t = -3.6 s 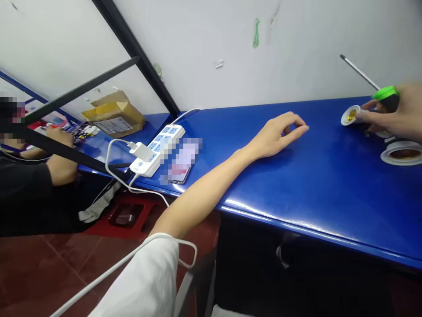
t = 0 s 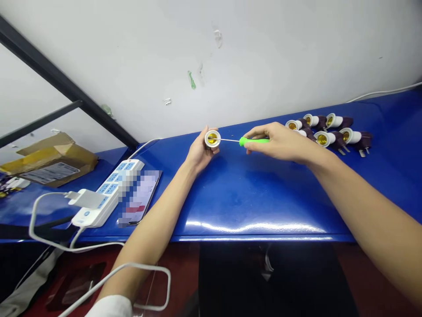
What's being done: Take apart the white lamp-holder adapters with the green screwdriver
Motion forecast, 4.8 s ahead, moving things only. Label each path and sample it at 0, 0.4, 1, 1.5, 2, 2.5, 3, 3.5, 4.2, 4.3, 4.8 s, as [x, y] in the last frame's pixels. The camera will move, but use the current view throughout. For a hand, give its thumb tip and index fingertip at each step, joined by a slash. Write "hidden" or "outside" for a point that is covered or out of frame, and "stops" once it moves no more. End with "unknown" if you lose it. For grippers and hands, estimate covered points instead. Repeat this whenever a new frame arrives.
left hand: [210, 122]/[217, 131] [212, 124]/[216, 129] [207, 122]/[207, 129] [212, 124]/[211, 130] [212, 123]/[210, 131] [213, 124]/[213, 132] [213, 124]/[213, 132] [214, 124]/[214, 132] [214, 125]/[213, 132] [214, 125]/[213, 133] [212, 126]/[210, 134]
right hand: [243, 147]/[241, 149] [246, 147]/[246, 143] [248, 144]/[244, 142] [242, 153]/[250, 161] [244, 147]/[250, 152] [251, 144]/[258, 156] [252, 142]/[252, 147] [248, 145]/[249, 144] [250, 146]/[253, 153] [249, 147]/[250, 145] [247, 146]/[246, 145]

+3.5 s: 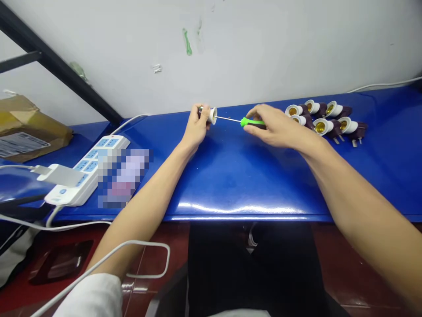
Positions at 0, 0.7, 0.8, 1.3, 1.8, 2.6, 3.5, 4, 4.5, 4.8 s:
green screwdriver: [244, 122] [243, 128] [245, 125] [240, 122] [227, 124] [234, 122] [242, 122] [243, 120] [242, 122] [245, 123]
white lamp-holder adapter: [210, 115] [210, 116] [211, 116] [205, 117] [191, 116] [197, 117] [207, 113] [207, 113] [208, 114] [210, 116]
left hand: [209, 102]/[208, 111] [210, 102]/[208, 112] [210, 103]/[208, 113] [207, 104]/[204, 114] [190, 99]/[193, 115] [196, 101]/[197, 114] [207, 102]/[204, 109] [208, 101]/[205, 108] [208, 102]/[205, 110] [210, 103]/[207, 111]
right hand: [245, 128]/[246, 128] [246, 130]/[249, 138] [246, 131]/[246, 128] [243, 129]/[242, 129] [231, 124]/[233, 133] [239, 128]/[235, 126] [247, 126]/[244, 125] [248, 127]/[244, 122] [247, 125]/[244, 127] [247, 130]/[244, 124]

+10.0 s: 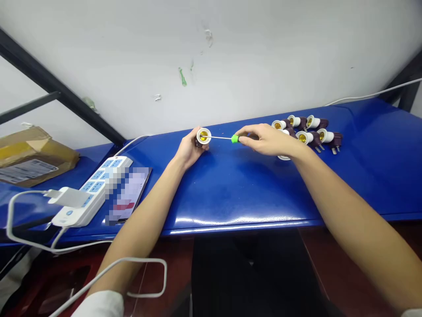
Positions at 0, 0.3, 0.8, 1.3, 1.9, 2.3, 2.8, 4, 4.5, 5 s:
green screwdriver: [235, 139] [244, 131] [253, 138] [253, 139] [249, 127] [239, 133] [233, 137] stops
small metal screw: hidden [208, 126] [224, 142] [220, 142] [219, 163] stops
left hand: [203, 126]/[203, 135] [198, 124]/[199, 132] [195, 121]/[195, 131] [196, 122]/[196, 131] [199, 124]/[200, 132] [203, 127]/[203, 135] [205, 126]/[204, 136] [203, 125]/[203, 135] [202, 124]/[202, 134] [205, 125]/[203, 135]
right hand: [239, 139]/[233, 140] [246, 132]/[242, 135] [254, 139]/[253, 141] [252, 142]/[254, 144] [251, 133]/[248, 131] [243, 134]/[238, 135] [238, 139]/[231, 138] [241, 142]/[236, 143] [240, 143]/[235, 139] [239, 142]/[241, 145]

